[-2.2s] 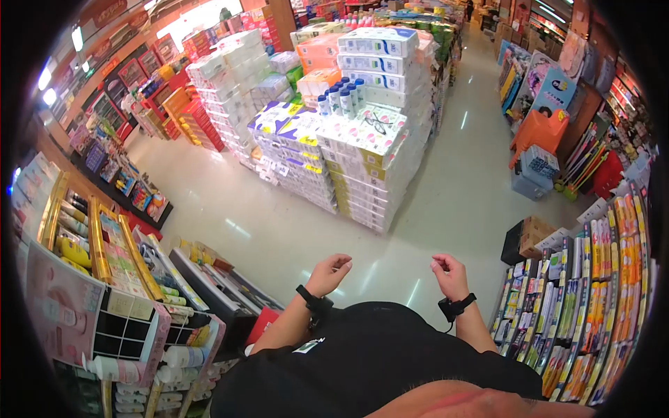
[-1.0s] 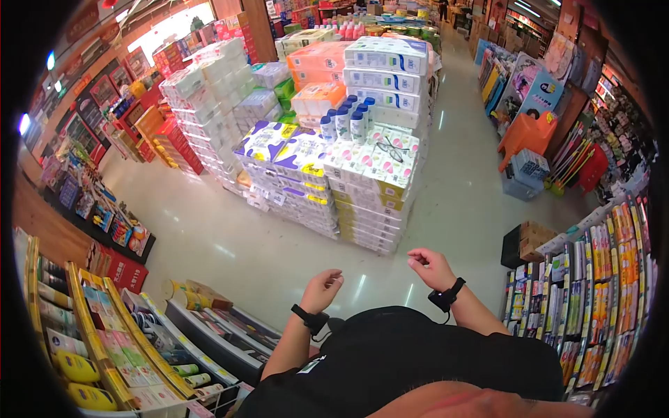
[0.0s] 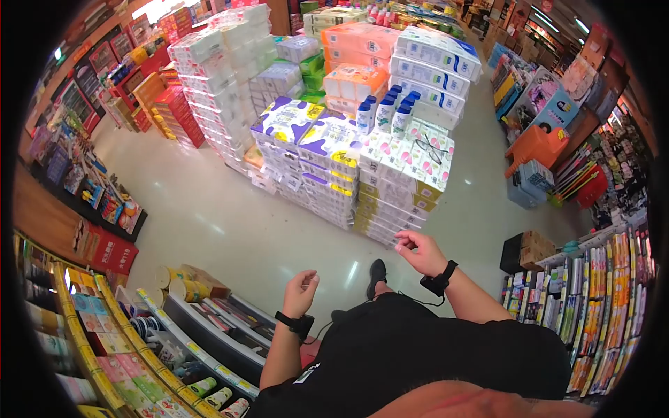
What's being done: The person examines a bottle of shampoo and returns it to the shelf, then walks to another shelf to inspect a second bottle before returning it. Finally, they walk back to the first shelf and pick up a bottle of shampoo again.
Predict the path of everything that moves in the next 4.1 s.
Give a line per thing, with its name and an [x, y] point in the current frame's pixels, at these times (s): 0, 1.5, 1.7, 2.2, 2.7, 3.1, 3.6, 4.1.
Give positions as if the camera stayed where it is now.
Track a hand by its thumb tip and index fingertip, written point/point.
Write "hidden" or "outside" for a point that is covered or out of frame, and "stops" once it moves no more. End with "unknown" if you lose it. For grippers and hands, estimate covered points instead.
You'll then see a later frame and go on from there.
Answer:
left hand: [317, 278]/[315, 273] [374, 194]/[368, 191] [382, 185]/[376, 183] [387, 164]/[384, 165] [374, 137]/[371, 139] [374, 132]/[374, 135] [379, 134]/[379, 138] [381, 139]/[379, 137]
right hand: [398, 248]/[397, 237] [438, 160]/[435, 154] [436, 153]/[432, 148] [429, 150]/[426, 144] [418, 133]/[416, 127] [406, 116]/[408, 106] [399, 115]/[405, 108] [403, 105]/[404, 94]

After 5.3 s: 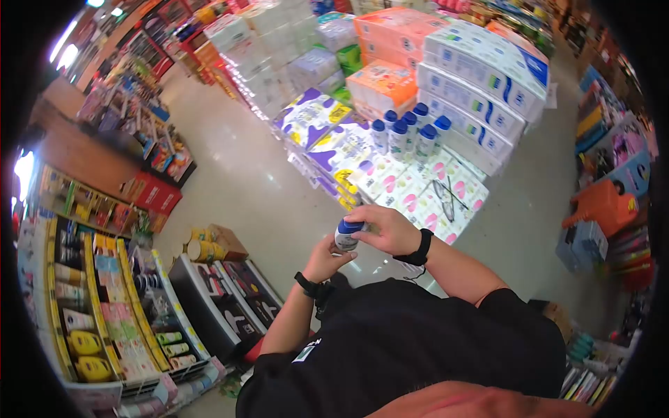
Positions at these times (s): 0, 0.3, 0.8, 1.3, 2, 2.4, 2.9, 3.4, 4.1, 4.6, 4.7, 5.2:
white shampoo bottle with blue cap and green label: [347, 234] [329, 247] [285, 303] [260, 345] [251, 398] [256, 417] outside outside outside outside outside outside
left hand: [354, 254]/[351, 238] [336, 269]/[333, 253] [299, 315]/[292, 300] [277, 353]/[270, 341] [265, 398]/[257, 391] [271, 415]/[263, 411] outside outside outside outside outside outside
right hand: [357, 236]/[349, 219] [336, 249]/[326, 233] [278, 314]/[262, 305] [253, 362]/[235, 357] [243, 411]/[230, 412] outside outside outside outside outside outside outside

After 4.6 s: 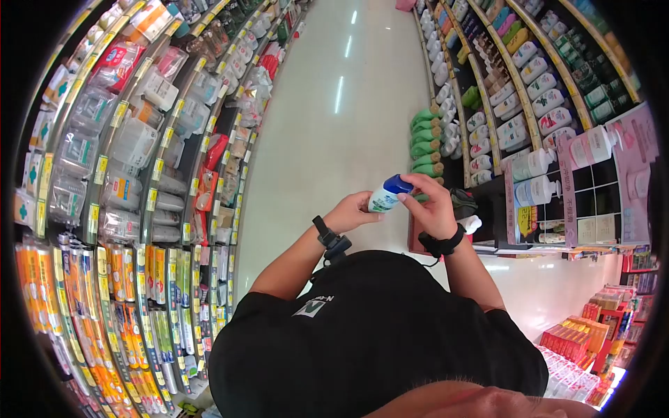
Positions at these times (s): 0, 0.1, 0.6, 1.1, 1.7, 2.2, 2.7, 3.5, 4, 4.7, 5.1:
white shampoo bottle with blue cap and green label: [388, 194] [383, 193] [394, 170] [417, 141] [430, 133] [423, 118] [403, 88] [381, 54] [409, 40] [434, 46] [448, 45]
left hand: [382, 217]/[386, 202] [378, 215]/[380, 200] [385, 195]/[389, 181] [410, 166]/[411, 152] [421, 154]/[414, 139] [420, 138]/[410, 126] [403, 107]/[396, 101] [377, 78]/[380, 73] [395, 62]/[399, 55] [425, 64]/[428, 61] [441, 63]/[444, 60]
right hand: [402, 197]/[403, 178] [398, 198]/[398, 178] [408, 168]/[409, 151] [435, 140]/[435, 122] [451, 131]/[449, 116] [440, 116]/[439, 103] [416, 81]/[415, 69] [387, 44]/[386, 33] [423, 27]/[420, 24] [443, 36]/[443, 32] [456, 37]/[458, 32]

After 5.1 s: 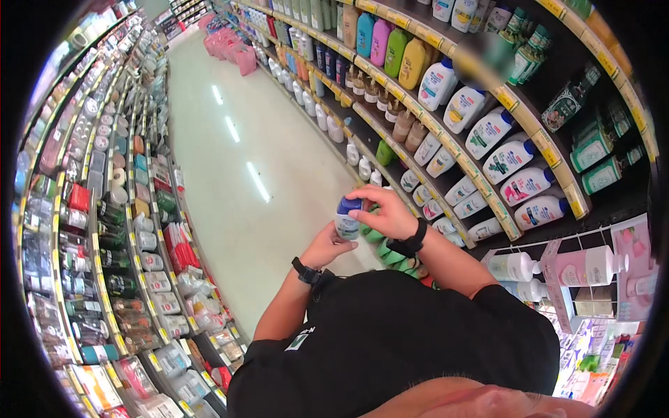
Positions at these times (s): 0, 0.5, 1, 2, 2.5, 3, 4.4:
white shampoo bottle with blue cap and green label: [348, 218] [346, 197] [314, 176] [316, 140] [359, 128] [396, 119] [457, 2]
left hand: [355, 244]/[353, 225] [347, 225]/[351, 208] [310, 203]/[316, 188] [310, 164]/[316, 152] [350, 150]/[358, 139] [385, 141]/[396, 132] outside/[461, 18]
right hand: [355, 215]/[349, 198] [349, 190]/[350, 173] [312, 168]/[317, 153] [316, 127]/[320, 116] [361, 117]/[367, 105] [403, 106]/[410, 94] outside

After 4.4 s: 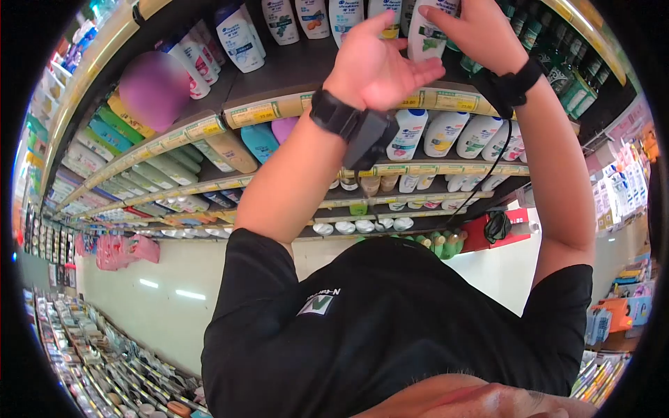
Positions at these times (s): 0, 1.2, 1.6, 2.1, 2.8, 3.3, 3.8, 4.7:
white shampoo bottle with blue cap and green label: [430, 29] [421, 20] stops
left hand: [392, 15]/[416, 42] [404, 17]/[417, 17] [404, 17]/[416, 21] [406, 15]/[425, 16] [405, 19]/[413, 32] [415, 55]/[409, 35] [361, 182]/[371, 171] [445, 251]/[449, 242]
right hand: [437, 9]/outside outside outside outside [425, 6]/outside [438, 20]/outside [476, 188]/[493, 157] [525, 297]/[530, 289]

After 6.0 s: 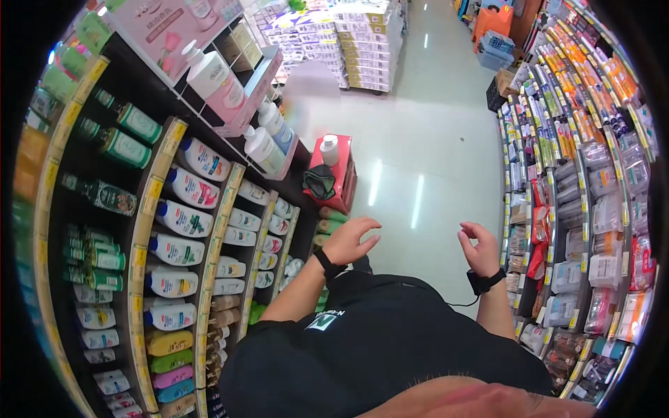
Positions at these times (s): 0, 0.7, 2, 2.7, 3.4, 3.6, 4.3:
left hand: [378, 237]/[378, 226] [352, 172]/[353, 166] [431, 109]/[429, 104] [411, 78]/[397, 63] [372, 62]/[364, 52] [362, 66]/[348, 55] [367, 47]/[349, 41]
right hand: [461, 234]/[462, 225] [454, 190]/[457, 184] [490, 126]/[492, 114] [469, 95]/[477, 79] [436, 59]/[447, 43] [437, 56]/[446, 37] [428, 35]/[434, 22]

